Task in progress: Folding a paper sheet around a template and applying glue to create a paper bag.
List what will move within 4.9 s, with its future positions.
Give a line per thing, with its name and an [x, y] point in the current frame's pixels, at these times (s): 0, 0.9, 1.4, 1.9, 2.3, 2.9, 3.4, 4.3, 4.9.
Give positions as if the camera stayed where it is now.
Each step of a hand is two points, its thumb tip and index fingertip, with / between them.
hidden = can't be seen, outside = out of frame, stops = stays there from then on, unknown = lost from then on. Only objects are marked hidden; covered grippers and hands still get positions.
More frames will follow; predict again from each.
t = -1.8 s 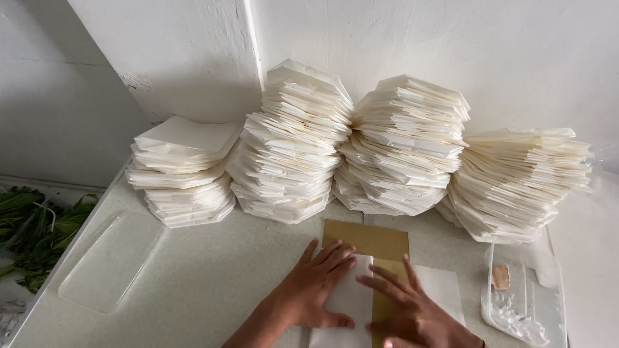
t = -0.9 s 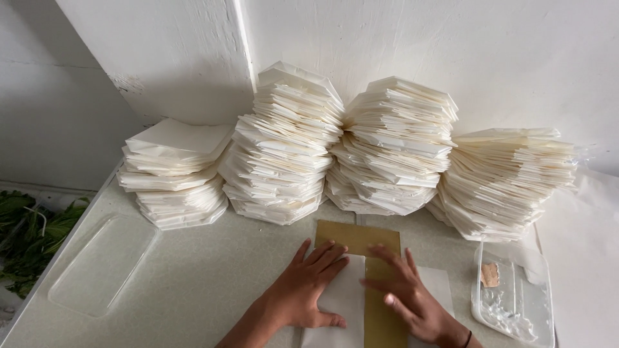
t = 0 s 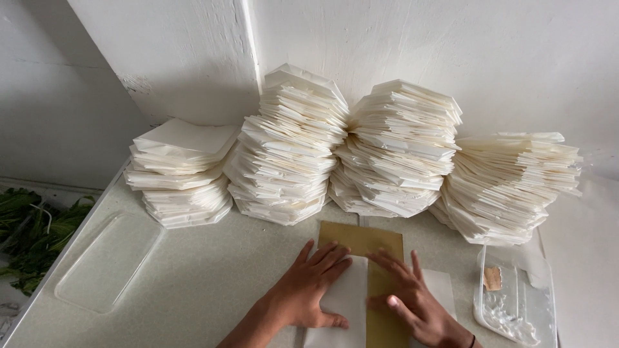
right hand: [388, 298]/[362, 304] [373, 327]/[360, 314] [379, 314]/[364, 303] [378, 317]/[365, 306] [378, 327]/[363, 314] [378, 336]/[367, 334] [379, 331]/[364, 322] outside/[364, 347] [382, 337]/[363, 331]

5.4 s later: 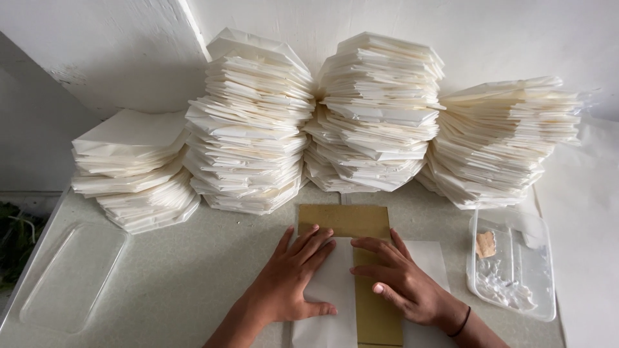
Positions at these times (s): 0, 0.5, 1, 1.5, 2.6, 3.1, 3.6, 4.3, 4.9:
white paper sheet: [340, 293] [340, 282] [343, 281] [346, 287] [333, 305] stops
left hand: [338, 315]/[333, 244] [334, 313]/[334, 245] [340, 312]/[335, 241] [343, 292]/[341, 233] [340, 259]/[334, 244] [336, 248]/[329, 248] stops
right hand: [375, 288]/[351, 275] [372, 280]/[351, 269] [375, 273]/[355, 263] [365, 287]/[353, 257] outside/[342, 332] [355, 280]/[344, 245] [358, 311]/[342, 292] [358, 316]/[340, 288] [358, 325]/[342, 293]

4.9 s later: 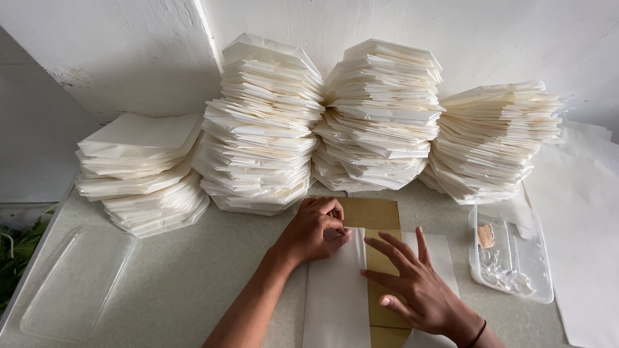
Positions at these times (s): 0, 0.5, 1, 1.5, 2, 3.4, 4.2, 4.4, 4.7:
right hand: [380, 301]/[359, 278] [379, 327]/[366, 318] [388, 320]/[373, 308] [531, 269]/[524, 262] [516, 280]/[496, 279] [594, 293]/[521, 271] [392, 314]/[368, 302] [391, 329]/[366, 308] [387, 336]/[364, 314]

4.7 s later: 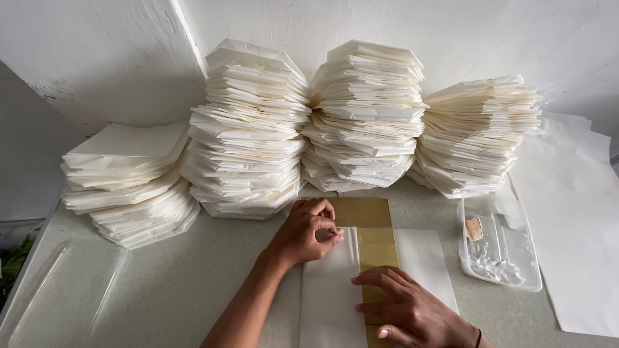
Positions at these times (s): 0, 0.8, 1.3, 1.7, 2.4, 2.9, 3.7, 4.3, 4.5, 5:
right hand: [380, 333]/[357, 313] [375, 324]/[353, 305] [376, 345]/[356, 337] [370, 335]/[354, 319] [371, 338]/[357, 333] [373, 324]/[356, 311] outside/[356, 346] [367, 343]/[363, 333] [361, 345]/[347, 326] [362, 347]/[356, 334]

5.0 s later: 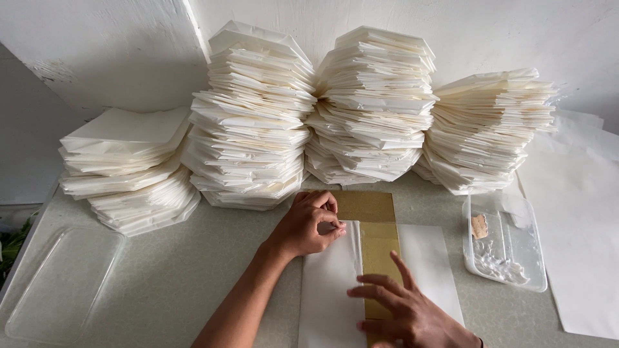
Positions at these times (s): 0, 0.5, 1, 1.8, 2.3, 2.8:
right hand: [365, 345]/[358, 332] [368, 344]/[355, 326] outside [365, 346]/[361, 335] [378, 333]/[377, 303] outside/[362, 338]

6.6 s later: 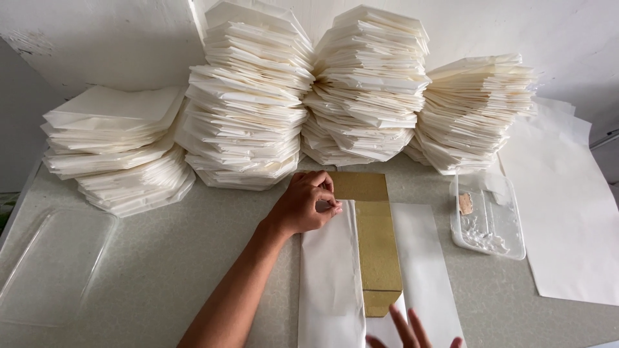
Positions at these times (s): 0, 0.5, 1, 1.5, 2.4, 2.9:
right hand: outside/[362, 324] [348, 257]/[352, 217] [350, 243]/[345, 221] [346, 285]/[352, 261] [357, 320]/[358, 292] [349, 323]/[355, 281]

